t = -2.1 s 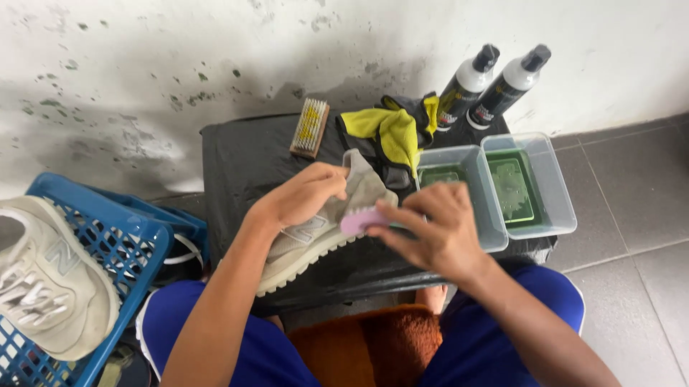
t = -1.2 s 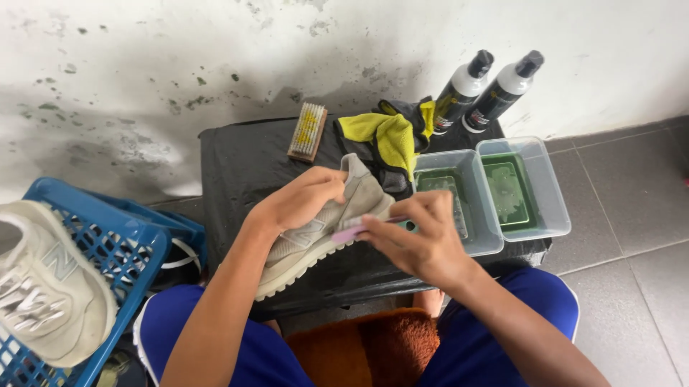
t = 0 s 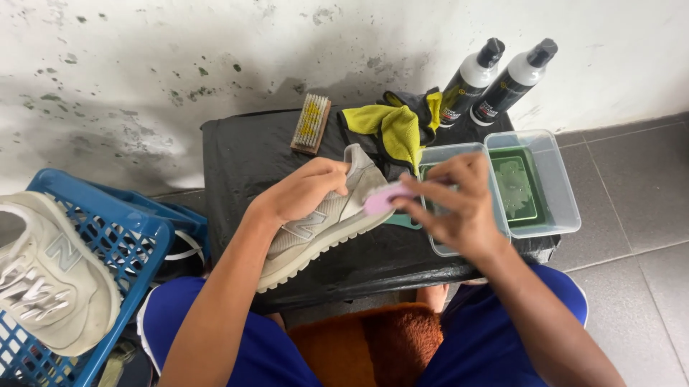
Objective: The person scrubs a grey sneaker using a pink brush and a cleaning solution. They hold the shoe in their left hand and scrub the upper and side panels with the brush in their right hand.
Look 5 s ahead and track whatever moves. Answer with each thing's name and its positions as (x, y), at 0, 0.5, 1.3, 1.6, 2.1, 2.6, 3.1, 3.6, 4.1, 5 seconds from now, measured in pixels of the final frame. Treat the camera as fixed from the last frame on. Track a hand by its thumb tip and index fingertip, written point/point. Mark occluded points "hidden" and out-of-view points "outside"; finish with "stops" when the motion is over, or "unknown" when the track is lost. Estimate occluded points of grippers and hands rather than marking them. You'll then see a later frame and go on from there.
pink brush: (394, 196) (382, 200) (382, 195) (388, 187) (387, 187) (372, 214) (396, 184) (384, 202) (390, 201) (384, 201)
left hand: (343, 184)/(350, 199) (339, 183)/(341, 199) (344, 185)/(359, 196) (344, 186)/(364, 189) (343, 186)/(360, 196) (341, 178)/(348, 191) (345, 183)/(356, 196) (341, 189)/(339, 204) (344, 192)/(340, 205) (345, 201)/(348, 213)
right hand: (392, 209)/(396, 186) (386, 209)/(390, 185) (385, 204)/(394, 176) (388, 198)/(399, 170) (390, 201)/(399, 174) (378, 213)/(385, 187) (388, 204)/(398, 179) (386, 209)/(392, 185) (392, 209)/(400, 183) (389, 206)/(398, 179)

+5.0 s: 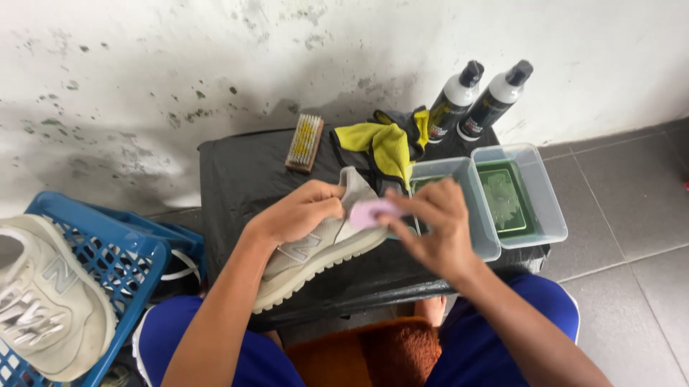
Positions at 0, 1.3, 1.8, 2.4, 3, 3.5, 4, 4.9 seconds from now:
pink brush: (380, 211) (399, 186) (377, 221) (374, 225) (370, 227) (389, 201) (384, 212) (451, 180)
left hand: (342, 211)/(346, 223) (344, 207)/(364, 212) (344, 212)/(361, 220) (344, 209)/(357, 220) (343, 210)/(354, 218) (343, 200)/(360, 208) (344, 205)/(357, 214) (331, 200)/(350, 202)
right hand: (385, 215)/(393, 188) (394, 203)/(404, 179) (382, 221)/(391, 195) (380, 223)/(388, 199) (378, 224)/(384, 200) (387, 214)/(399, 191) (388, 221)/(395, 197) (445, 185)/(457, 172)

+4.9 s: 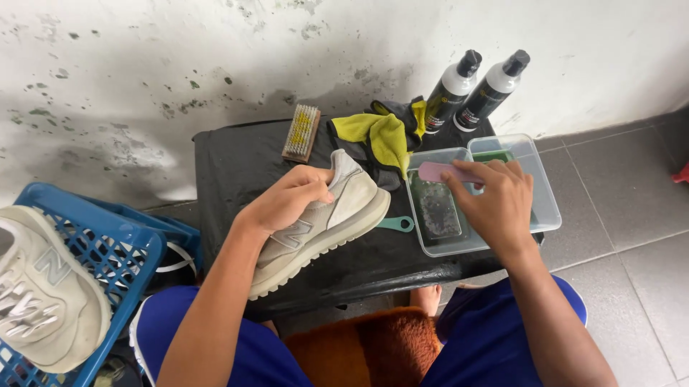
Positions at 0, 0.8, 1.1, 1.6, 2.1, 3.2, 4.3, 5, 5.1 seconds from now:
pink brush: (449, 173) (407, 198) (389, 214) (389, 214) (394, 208) (392, 206) (385, 214) (373, 228) (398, 199)
left hand: (329, 194)/(347, 196) (337, 210)/(364, 202) (338, 211)/(358, 210) (336, 211)/(357, 210) (338, 210)/(360, 206) (343, 212)/(367, 206) (348, 210)/(372, 207) stops
right hand: (443, 178)/(455, 165) (412, 202)/(415, 181) (398, 207)/(398, 188) (399, 206)/(399, 192) (397, 205)/(403, 186) (395, 202)/(399, 186) (386, 215)/(398, 195) (379, 227)/(388, 207) (396, 211)/(404, 191)

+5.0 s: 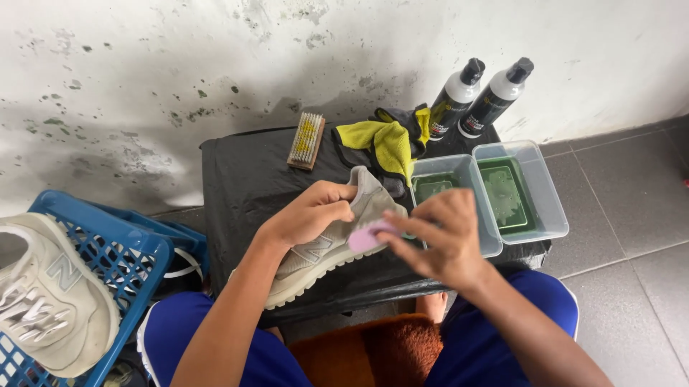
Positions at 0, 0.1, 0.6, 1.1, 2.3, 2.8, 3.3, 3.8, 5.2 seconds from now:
pink brush: (378, 233) (403, 205) (371, 239) (399, 205) (400, 205) (387, 214) (389, 217) (405, 201) (406, 214)
left hand: (351, 214)/(372, 214) (351, 211)/(373, 210) (349, 211)/(374, 204) (350, 206)/(374, 201) (350, 207)/(374, 201) (344, 204)/(366, 205) (347, 206)/(372, 200) (348, 206)/(370, 203) (344, 218)/(368, 208)
right hand: (384, 233)/(393, 213) (401, 217)/(409, 197) (380, 233)/(388, 218) (395, 215)/(404, 193) (403, 211)/(412, 191) (393, 222)/(402, 201) (391, 219)/(401, 200) (405, 209)/(412, 188) (413, 203)/(417, 199)

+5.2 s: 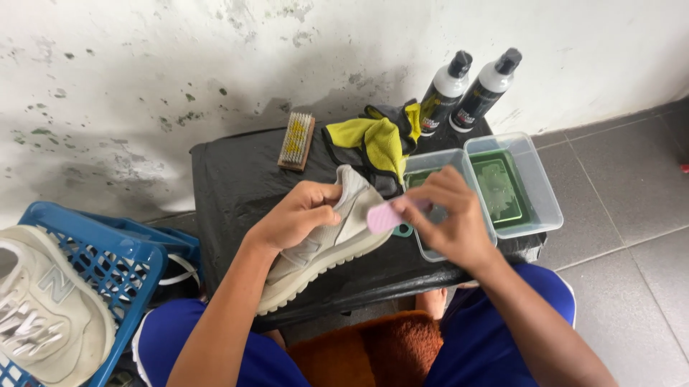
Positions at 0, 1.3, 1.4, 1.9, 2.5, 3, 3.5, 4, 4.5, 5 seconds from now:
pink brush: (396, 212) (399, 200) (391, 213) (388, 209) (389, 216) (403, 190) (404, 192) (391, 214) (392, 210) (373, 228)
right hand: (403, 201)/(408, 197) (396, 195)/(400, 194) (396, 197)/(397, 196) (391, 200)/(395, 199) (392, 202)/(401, 202) (400, 191)/(409, 195) (402, 191)/(407, 194) (396, 202)/(407, 202) (395, 208)/(410, 202) (378, 223)/(395, 215)

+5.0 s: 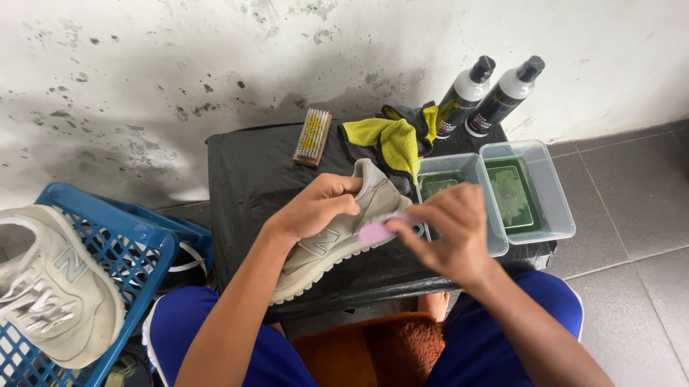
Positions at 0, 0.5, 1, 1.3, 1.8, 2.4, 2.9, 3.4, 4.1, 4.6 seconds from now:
pink brush: (388, 227) (411, 210) (382, 235) (378, 237) (383, 238) (391, 226) (454, 195) (433, 195) (424, 189) (411, 208)
left hand: (356, 209)/(381, 200) (357, 206)/(379, 199) (355, 212)/(383, 199) (355, 211)/(382, 202) (359, 214)/(385, 204) (357, 217)/(386, 207) (352, 210)/(378, 195) (360, 221)/(388, 207) (366, 227)/(389, 218) (365, 230)/(391, 218)
right hand: (393, 222)/(410, 215) (408, 211)/(425, 205) (388, 225)/(404, 216) (381, 233)/(397, 225) (386, 229)/(404, 220) (398, 214)/(411, 209) (451, 188)/(467, 188) (434, 191)/(446, 189) (423, 191)/(435, 190) (416, 200)/(426, 198)

